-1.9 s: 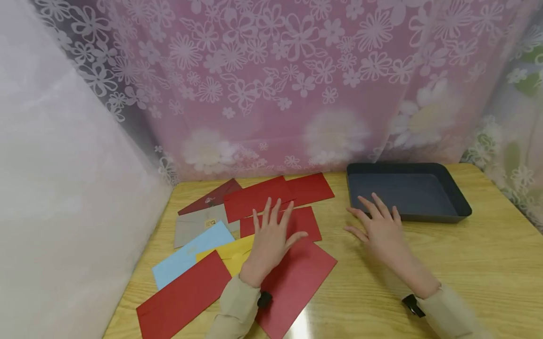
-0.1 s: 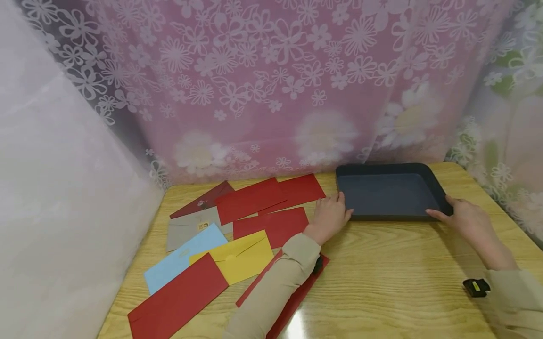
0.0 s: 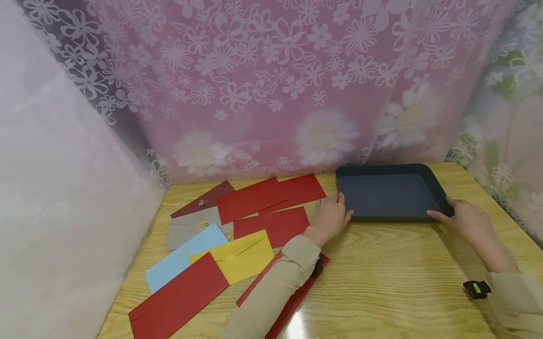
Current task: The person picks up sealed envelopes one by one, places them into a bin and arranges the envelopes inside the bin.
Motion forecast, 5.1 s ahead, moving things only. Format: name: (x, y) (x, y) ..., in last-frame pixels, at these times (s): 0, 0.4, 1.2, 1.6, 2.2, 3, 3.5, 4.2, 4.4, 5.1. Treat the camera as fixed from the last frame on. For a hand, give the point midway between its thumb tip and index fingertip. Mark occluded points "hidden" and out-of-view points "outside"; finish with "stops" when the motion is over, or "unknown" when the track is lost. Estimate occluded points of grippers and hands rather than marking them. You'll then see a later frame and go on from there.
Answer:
dark rectangular tray: (392, 193) (391, 196) (388, 205) (387, 209) (386, 216) (380, 222) (377, 225) stops
left hand: (353, 202) (351, 206) (348, 219) (347, 226) (345, 233) (337, 239) (333, 242) (333, 242) (333, 242) (324, 237)
right hand: (440, 204) (439, 207) (438, 217) (438, 221) (439, 229) (434, 236) (432, 238) (409, 246) (417, 247) (412, 248)

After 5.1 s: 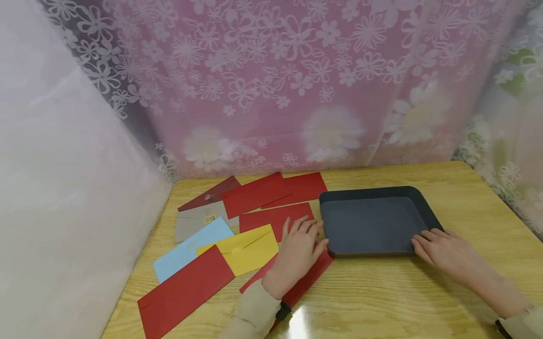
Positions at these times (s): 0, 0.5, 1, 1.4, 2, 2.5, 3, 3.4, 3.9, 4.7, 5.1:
red envelope: (301, 284) (301, 284) (301, 284) (291, 278) (288, 281) (280, 240) (338, 207) (379, 195) (377, 222) (374, 233) (373, 236)
left hand: (329, 232) (286, 243) (273, 272) (275, 276) (274, 276) (260, 230) (312, 195) (354, 184) (367, 205) (355, 218) (356, 220)

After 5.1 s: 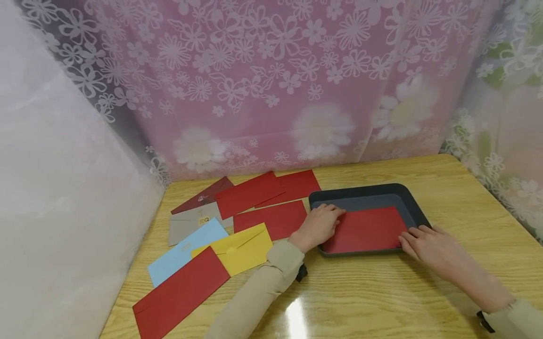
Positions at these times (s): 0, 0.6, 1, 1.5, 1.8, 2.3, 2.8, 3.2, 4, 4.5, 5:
red envelope: (180, 293) (180, 293) (180, 293) (180, 293) (180, 293) (182, 294) (190, 292) (192, 279) (229, 244) (282, 221) (335, 203)
left hand: (347, 215) (318, 201) (277, 207) (223, 229) (204, 253) (198, 276) (203, 272) (206, 254) (241, 218) (295, 197) (342, 179)

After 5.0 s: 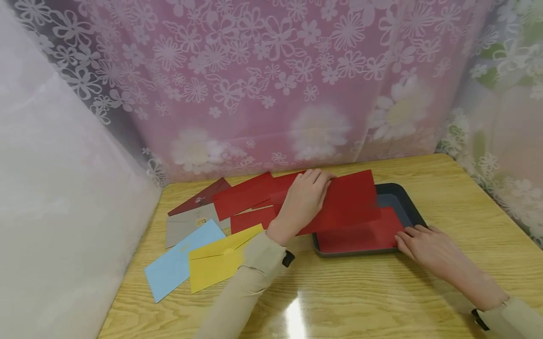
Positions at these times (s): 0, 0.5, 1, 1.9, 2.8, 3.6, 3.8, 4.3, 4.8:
red envelope: (330, 203) (360, 210) (361, 228) stops
yellow envelope: (226, 258) (226, 258) (226, 258) (226, 258) (230, 257) (232, 256) (233, 251) (240, 240) (251, 224)
left hand: (338, 180) (370, 189) (363, 209) (282, 207) (230, 246) (232, 244) (233, 236) (239, 224) (252, 209)

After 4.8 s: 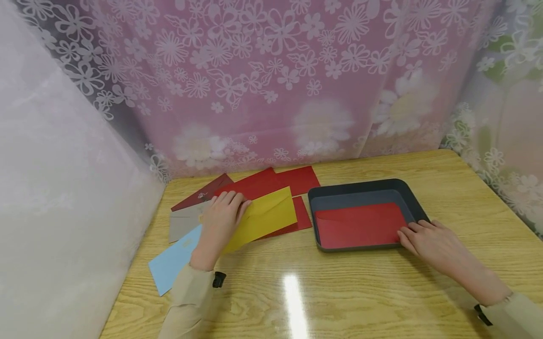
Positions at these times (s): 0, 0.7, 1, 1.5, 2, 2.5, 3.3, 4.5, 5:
yellow envelope: (254, 219) (306, 197) (343, 189) (373, 198) (365, 221) (363, 229) stops
red envelope: (295, 222) (295, 222) (295, 222) (295, 222) (295, 222) (295, 222) (295, 222) (272, 226) (273, 228)
left hand: (254, 205) (302, 180) (334, 173) (363, 183) (362, 202) (355, 203) (297, 195) (269, 218) (267, 218)

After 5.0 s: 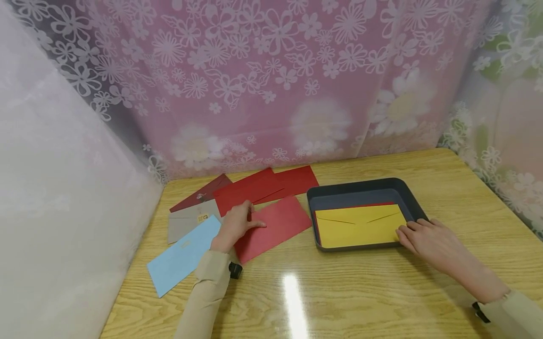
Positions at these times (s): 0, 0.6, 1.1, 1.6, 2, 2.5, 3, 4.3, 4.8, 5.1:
red envelope: (271, 228) (267, 211) (276, 198) (320, 187) (358, 184) (364, 211) (363, 224) stops
left hand: (266, 218) (260, 197) (269, 179) (311, 171) (343, 171) (357, 195) (354, 206) (276, 187) (232, 201) (216, 213)
right hand: (410, 239) (411, 239) (410, 239) (410, 239) (410, 239) (407, 237) (402, 234) stops

